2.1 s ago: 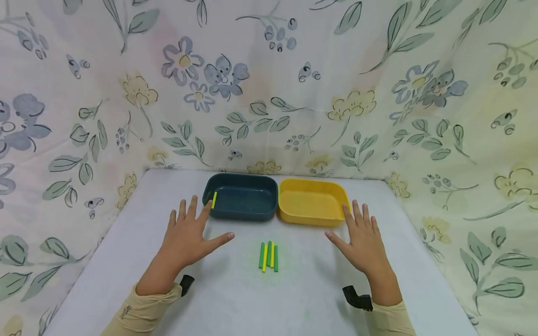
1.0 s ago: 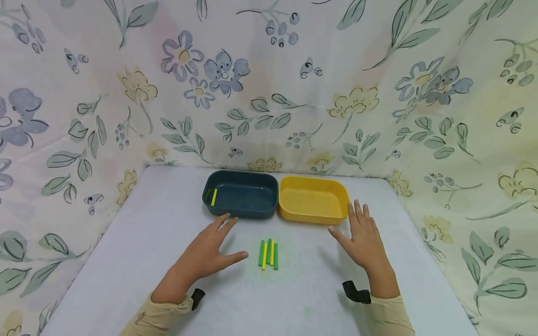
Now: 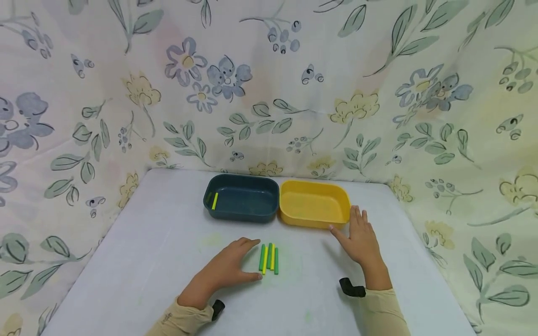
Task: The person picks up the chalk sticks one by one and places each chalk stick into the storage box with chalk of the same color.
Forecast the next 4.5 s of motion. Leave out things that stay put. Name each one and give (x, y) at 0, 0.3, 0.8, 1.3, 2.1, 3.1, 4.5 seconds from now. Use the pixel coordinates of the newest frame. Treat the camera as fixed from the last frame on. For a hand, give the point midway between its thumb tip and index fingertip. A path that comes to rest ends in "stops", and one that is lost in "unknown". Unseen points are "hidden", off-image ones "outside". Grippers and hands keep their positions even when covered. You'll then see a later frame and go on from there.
green chalk stick: (262, 258) (262, 258) (262, 258) (262, 258) (261, 253) (275, 229) (292, 202)
left hand: (260, 260) (262, 259) (263, 260) (264, 261) (263, 257) (277, 232) (293, 204)
right hand: (342, 217) (340, 212) (337, 206) stops

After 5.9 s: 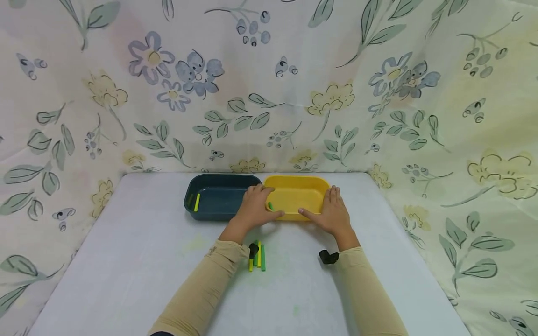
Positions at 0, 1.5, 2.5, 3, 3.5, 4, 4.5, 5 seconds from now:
green chalk stick: (263, 258) (263, 258) (263, 258) (263, 258) (262, 256) (264, 254) (268, 250) (270, 246)
left hand: (278, 202) (266, 247) (266, 259) (266, 258) (265, 258) (267, 256) (272, 253) (274, 249)

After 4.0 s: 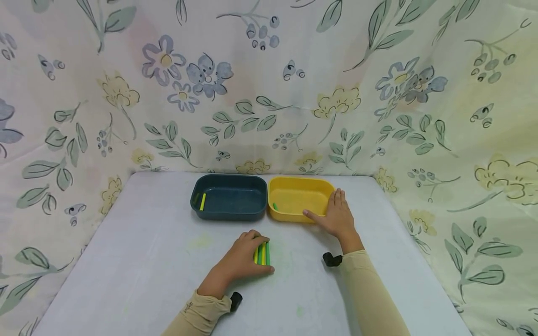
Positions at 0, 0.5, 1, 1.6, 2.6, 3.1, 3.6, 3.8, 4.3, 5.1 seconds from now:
green chalk stick: (268, 254) (272, 250) (275, 246) (276, 240) (282, 226) (287, 216) (282, 202) (280, 199) (283, 198) (295, 205)
left hand: (272, 256) (276, 253) (278, 249) (279, 243) (286, 228) (291, 218) (285, 204) (282, 199) (285, 199) (279, 203)

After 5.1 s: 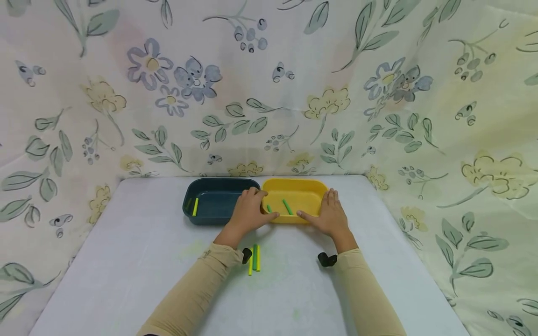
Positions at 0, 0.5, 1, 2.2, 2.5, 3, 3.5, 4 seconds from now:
left hand: (272, 205) (268, 212) (263, 230) (257, 262) (256, 261) (256, 259) (256, 261) (260, 255)

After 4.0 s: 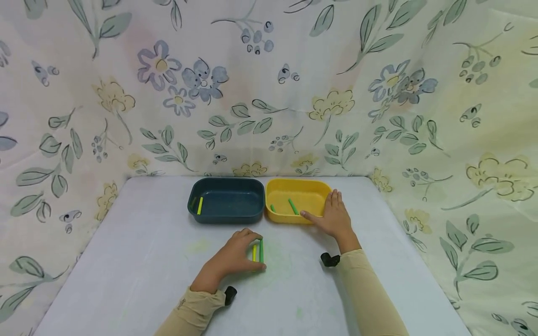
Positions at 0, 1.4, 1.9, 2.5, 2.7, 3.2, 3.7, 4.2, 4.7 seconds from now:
green chalk stick: (261, 251) (274, 216) (282, 208) (281, 200) (282, 200) (283, 202) (278, 208) stops
left hand: (263, 254) (276, 219) (283, 210) (284, 203) (284, 201) (286, 201) (275, 199) (251, 198) (223, 196)

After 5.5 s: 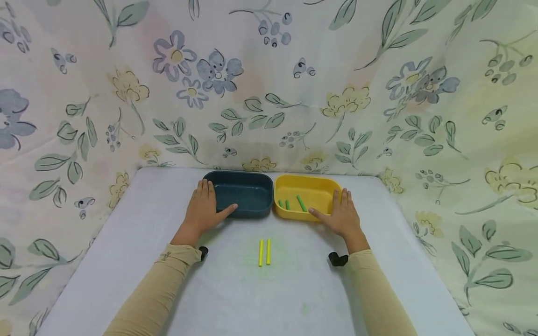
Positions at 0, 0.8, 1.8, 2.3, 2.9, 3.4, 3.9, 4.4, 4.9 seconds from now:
yellow chalk stick: (269, 251) (269, 251) (269, 251) (269, 251) (269, 251) (268, 252) (268, 249) (265, 236) (264, 223)
right hand: (326, 199) (326, 199) (312, 209) (281, 234) (266, 256) (266, 255) (265, 253) (264, 239) (261, 225)

